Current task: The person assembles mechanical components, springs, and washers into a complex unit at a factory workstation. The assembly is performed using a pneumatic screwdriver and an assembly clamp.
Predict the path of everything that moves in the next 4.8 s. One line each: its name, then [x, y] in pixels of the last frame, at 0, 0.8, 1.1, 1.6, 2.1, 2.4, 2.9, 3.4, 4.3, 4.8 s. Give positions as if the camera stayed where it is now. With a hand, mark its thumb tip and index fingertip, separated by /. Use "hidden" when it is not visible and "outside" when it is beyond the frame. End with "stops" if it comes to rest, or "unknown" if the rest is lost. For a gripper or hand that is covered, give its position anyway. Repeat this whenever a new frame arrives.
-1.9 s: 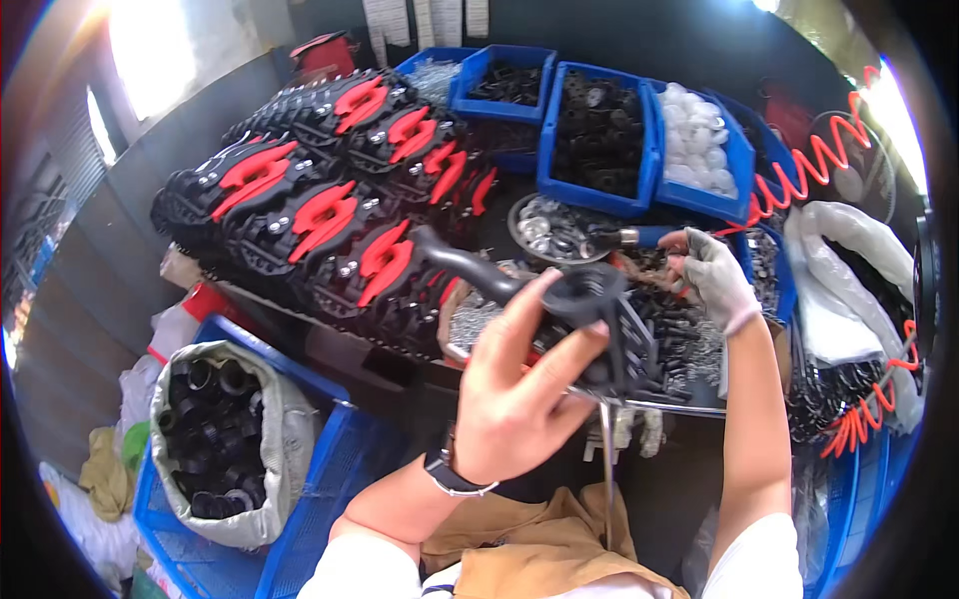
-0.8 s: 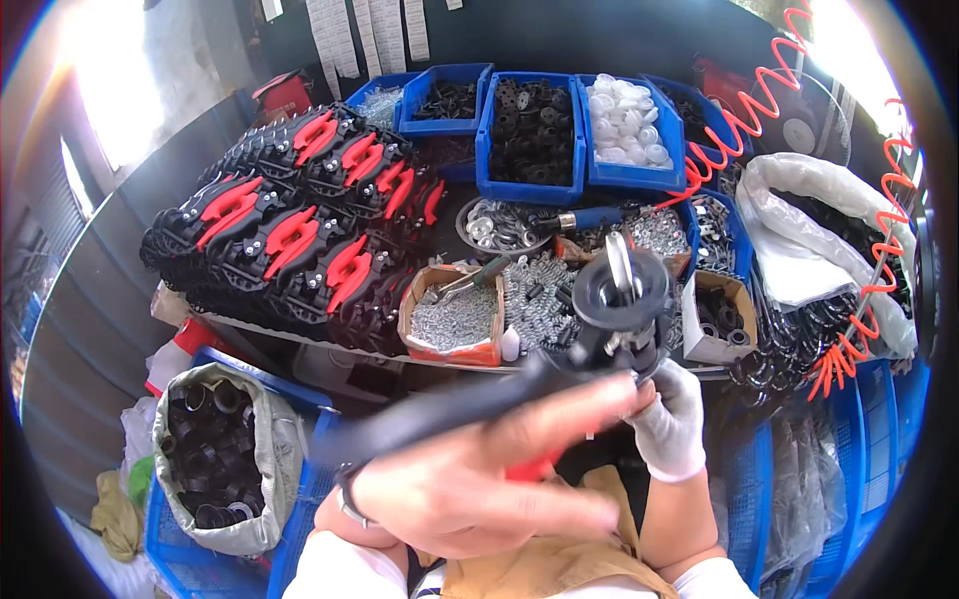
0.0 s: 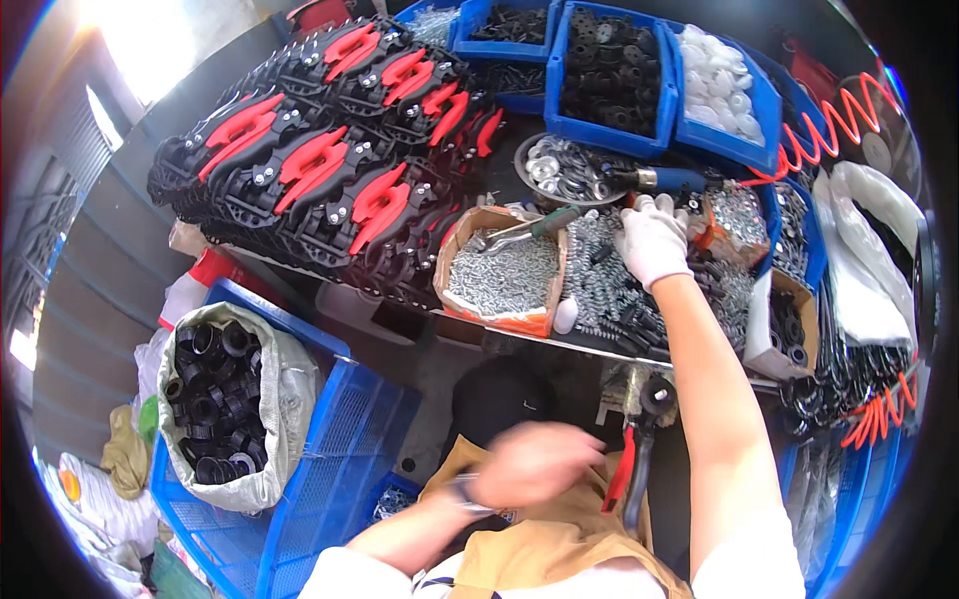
black caulking gun body with red trigger and steel rod: [647, 416] [647, 416] [647, 416] [647, 416] [639, 436] [641, 428] stops
small white glue bottle: [565, 314] [565, 314] [565, 314] [565, 314] [560, 308] [623, 284] [719, 338] [696, 355] [683, 397] [682, 404]
black ribbed round cap: hidden hidden hidden [281, 346] [657, 390] stops
black threaded flanged plug: hidden hidden hidden hidden hidden hidden hidden [642, 345] [634, 412] [637, 415]
left hand: [543, 460]/[562, 452] [226, 341]/[196, 327] [231, 378]/[219, 362] [283, 345]/[263, 306] [661, 430]/[646, 361] [661, 437]/[642, 362] [605, 124]/[622, 114] [642, 367]/[635, 329] [629, 435]/[641, 386] [632, 437]/[648, 391]
right hand: [630, 233]/[635, 223] [704, 385]/[721, 363] [792, 331]/[799, 325] [652, 419]/[670, 384] [568, 325]/[564, 289] [621, 309]/[620, 271] [712, 350]/[711, 329] [690, 370]/[706, 338] [694, 404]/[697, 397] [701, 407]/[701, 401]

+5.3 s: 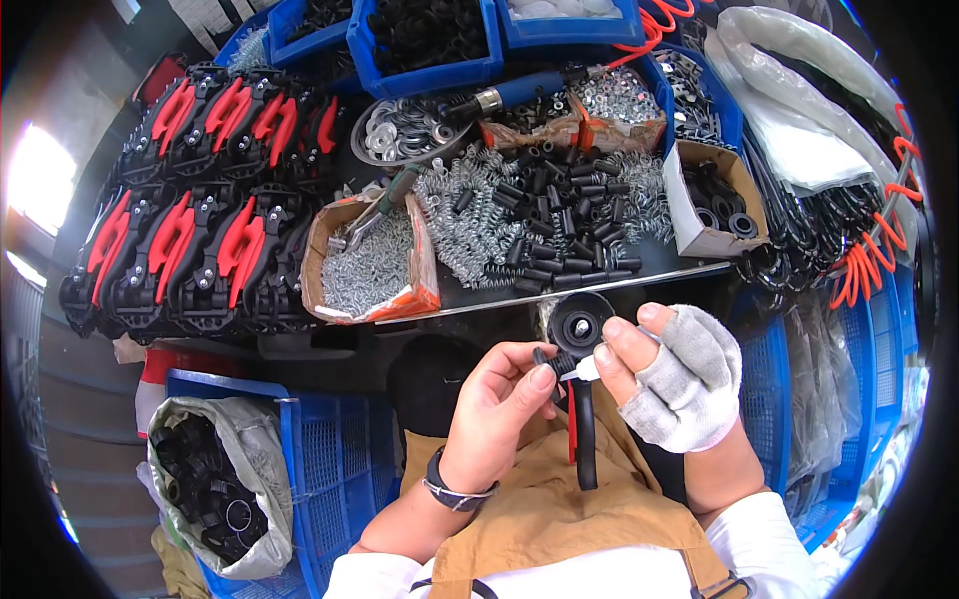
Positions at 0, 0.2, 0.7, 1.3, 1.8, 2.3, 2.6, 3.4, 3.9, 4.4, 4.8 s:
black caulking gun body with red trigger and steel rod: [581, 359] [581, 359] [581, 359] [581, 359] [583, 375] [588, 370] stops
blue-handled pneumatic ratchet wrench: [512, 93] [512, 93] [512, 93] [512, 93] [548, 125] [688, 361] [680, 329] [672, 333] [669, 325] [678, 349] [654, 341]
small white glue bottle: [589, 367] [596, 363] [577, 313] [437, 280] stops
black ribbed round cap: [581, 323] [581, 323] [581, 323] [581, 323] [602, 327] [596, 322] [596, 323] [599, 322] [599, 323] [604, 333] [599, 321]
black threaded flanged plug: [556, 367] [554, 368] [540, 370] [484, 364] [540, 346] [591, 328] [588, 325] [593, 320] [594, 322] hidden hidden
left hand: [541, 365]/[549, 350] [544, 367]/[551, 351] [531, 364]/[537, 348] [490, 379]/[476, 339] [591, 347]/[603, 306] [602, 368]/[581, 305] [600, 366]/[583, 307] [634, 349]/[571, 305] [623, 355]/[565, 311] [636, 343]/[572, 305] [630, 354]/[567, 298]
right hand: [624, 361]/[611, 360] [628, 358]/[619, 358] [597, 313]/[593, 279] [456, 232]/[455, 173] [555, 138]/[538, 107] [671, 396]/[677, 349] [682, 367]/[676, 319] [668, 365]/[679, 328] [673, 357]/[675, 322] [655, 390]/[673, 333] [649, 369]/[664, 322]

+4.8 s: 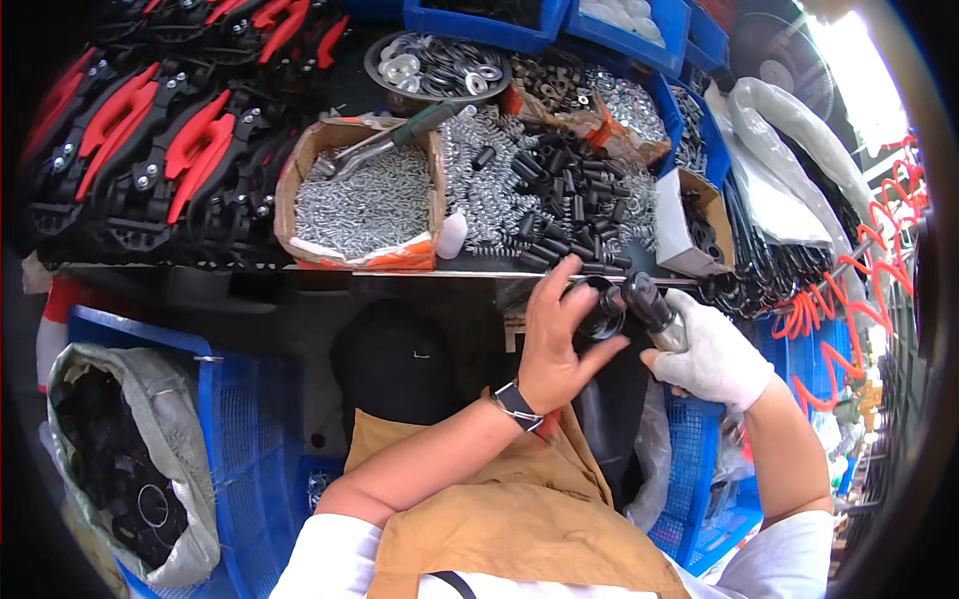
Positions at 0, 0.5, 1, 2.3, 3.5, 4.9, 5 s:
black caulking gun body with red trigger and steel rod: [593, 352] [580, 348] [590, 387] [594, 352] stops
blue-handled pneumatic ratchet wrench: [668, 332] [704, 328] [570, 70] [585, 70] stops
black ribbed round cap: [599, 308] [592, 310] hidden [619, 316] stops
left hand: [622, 344]/[589, 279] [606, 340]/[579, 261] [634, 325]/[642, 275] [633, 43]/[603, 30] [391, 68]/[383, 62] [604, 309]/[605, 283] [598, 312]/[598, 286]
right hand: [651, 358]/[659, 319] [686, 346]/[682, 294] [569, 88]/[556, 54] [628, 128]/[624, 128] [606, 324]/[632, 297] [688, 190]/[668, 206] [679, 157]/[667, 171]

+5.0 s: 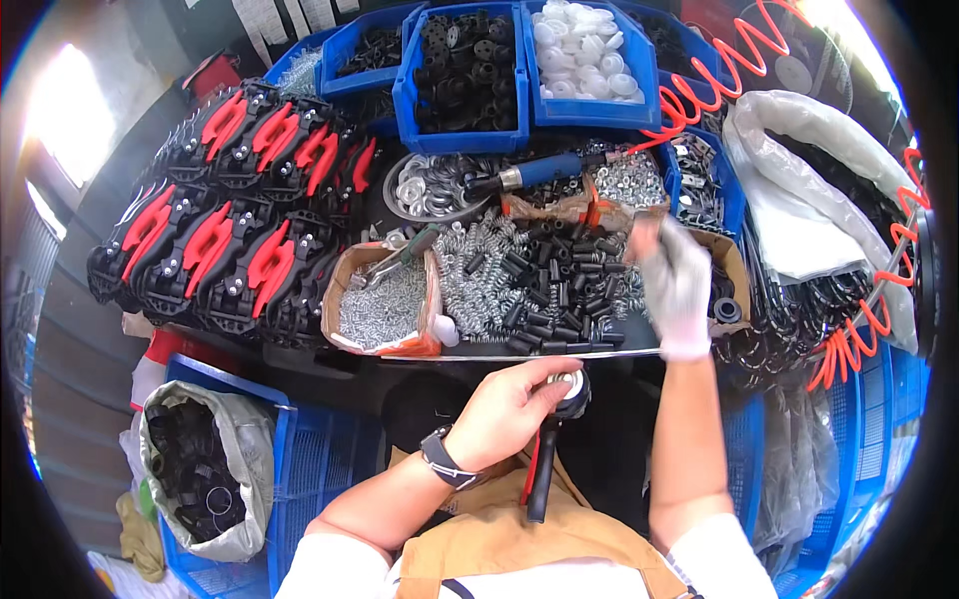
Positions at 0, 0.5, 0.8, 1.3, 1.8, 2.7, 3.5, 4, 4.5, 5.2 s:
black caulking gun body with red trigger and steel rod: [554, 422] [554, 422] [554, 422] [554, 422] [553, 455] [556, 446] [474, 208] [408, 272] [451, 325] [582, 384]
black ribbed round cap: [571, 395] hidden hidden hidden hidden hidden [442, 136] [354, 219] [386, 291] [536, 348]
white plastic piston disc: hidden [567, 391] [582, 378] [593, 372] [580, 397] [585, 375] [392, 94] [233, 57] [156, 180] [226, 136]
black plastic housing cover: hidden hidden hidden hidden hidden hidden hidden hidden [919, 258] [918, 301]
left hand: [564, 390]/[571, 366] [570, 400]/[553, 347] [599, 412]/[577, 338] [596, 406]/[576, 352] [587, 415]/[571, 360] [576, 393]/[551, 335] [410, 346]/[432, 259] [479, 353]/[428, 307] [527, 389]/[514, 393] [608, 465]/[614, 459]
right hand: [645, 230]/[644, 245] [633, 177]/[635, 169] [636, 181]/[637, 171] [635, 184]/[635, 174] [586, 401]/[584, 376] [582, 401]/[569, 392] [667, 442]/[669, 447] [604, 491]/[601, 478] unknown

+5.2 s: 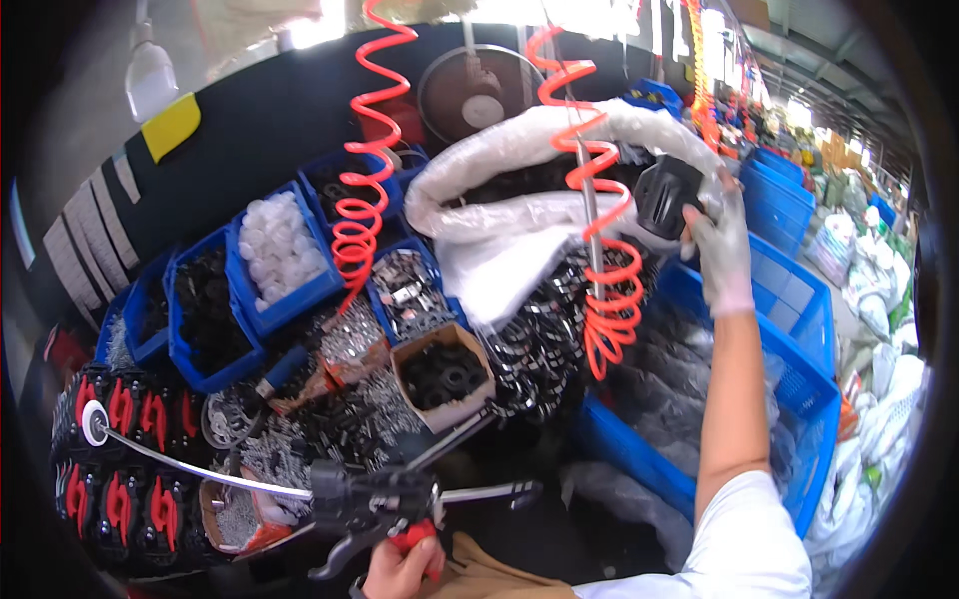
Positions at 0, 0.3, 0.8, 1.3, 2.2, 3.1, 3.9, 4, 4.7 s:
black caulking gun body with red trigger and steel rod: [375, 506] [507, 503] [461, 569] [423, 563] [400, 523] [368, 515] stops
black ribbed round cap: [333, 497] [474, 496] [414, 566] [382, 548] [370, 525] [347, 487] stops
white plastic piston disc: [94, 422] [155, 541] [137, 443] [214, 282] [121, 438] [263, 355] stops
black plastic housing cover: [668, 195] [537, 486] [479, 591] [429, 583] [411, 555] hidden hidden hidden hidden
black plastic housing cover: hidden hidden hidden hidden [412, 536] [369, 528] stops
black pneumatic screwdriver: hidden hidden hidden hidden hidden hidden [587, 487] [563, 495] [301, 595]
small silver screws: hidden hidden hidden hidden hidden hidden [215, 489] [211, 493] [360, 581]
left hand: [437, 550]/[442, 543] [543, 529]/[555, 513] [455, 565]/[488, 562] [421, 584]/[415, 555] [392, 570]/[413, 523] [331, 505]/[324, 523] [196, 472]/[202, 468] [195, 474]/[198, 467] [343, 573]/[363, 577]
right hand: [688, 212]/[713, 171] [557, 508]/[569, 460] [501, 594]/[505, 580] [632, 561]/[634, 556] [421, 570]/[405, 568] [580, 390]/[613, 366] [633, 459]/[570, 424] [598, 481]/[553, 423] outside/[283, 543]

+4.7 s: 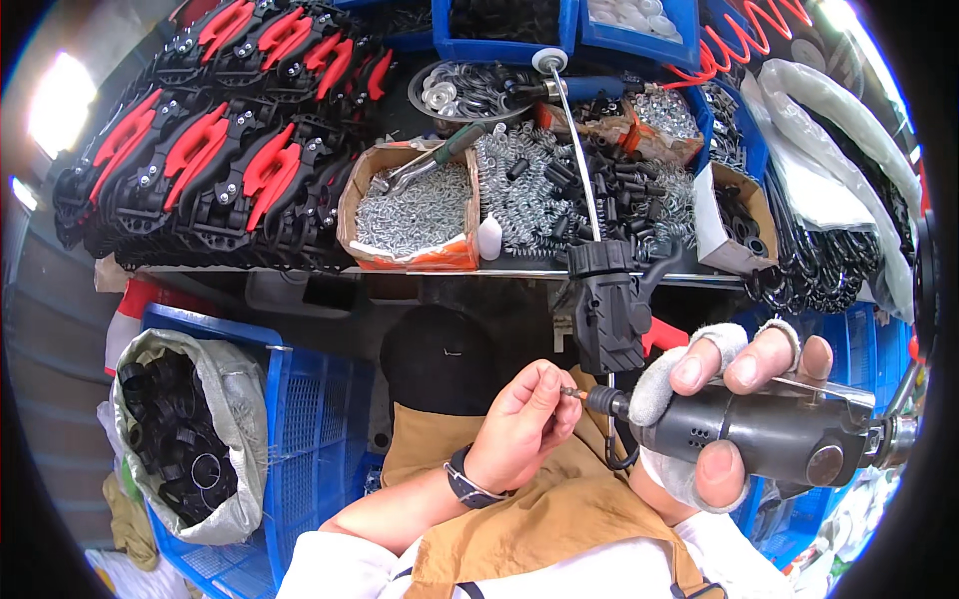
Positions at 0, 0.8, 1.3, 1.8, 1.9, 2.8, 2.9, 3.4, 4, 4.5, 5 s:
white plastic piston disc: [550, 61] [550, 56] [570, 60] [570, 60] [570, 60] [586, 56] [590, 51] [591, 64] stops
black pneumatic screwdriver: [757, 431] [751, 283] [799, 392] [807, 450] [807, 455] [777, 252] [770, 250] [813, 409] [812, 469] [791, 415] [773, 395]
small silver screws: [568, 392] [595, 379] [612, 371] [609, 397] [613, 399] [613, 395] [613, 395] [613, 392] [629, 413] hidden hidden
left hand: [552, 371]/[571, 387] [607, 343]/[593, 345] [559, 352]/[581, 338] [591, 391]/[605, 390] [594, 392]/[607, 392] [561, 313]/[570, 317] [563, 317]/[572, 309] [590, 360]/[600, 385] [616, 385]/[623, 410] [508, 295]/[518, 333] [605, 315]/[582, 343]
right hand: [700, 493]/[815, 322] [700, 290]/[752, 193] [806, 434]/[861, 302] [771, 499]/[867, 359] [786, 497]/[871, 358] [738, 238]/[768, 174] [726, 240]/[751, 177] [797, 482]/[876, 332] [786, 530]/[882, 387] [761, 464]/[841, 330] [735, 442]/[807, 309]

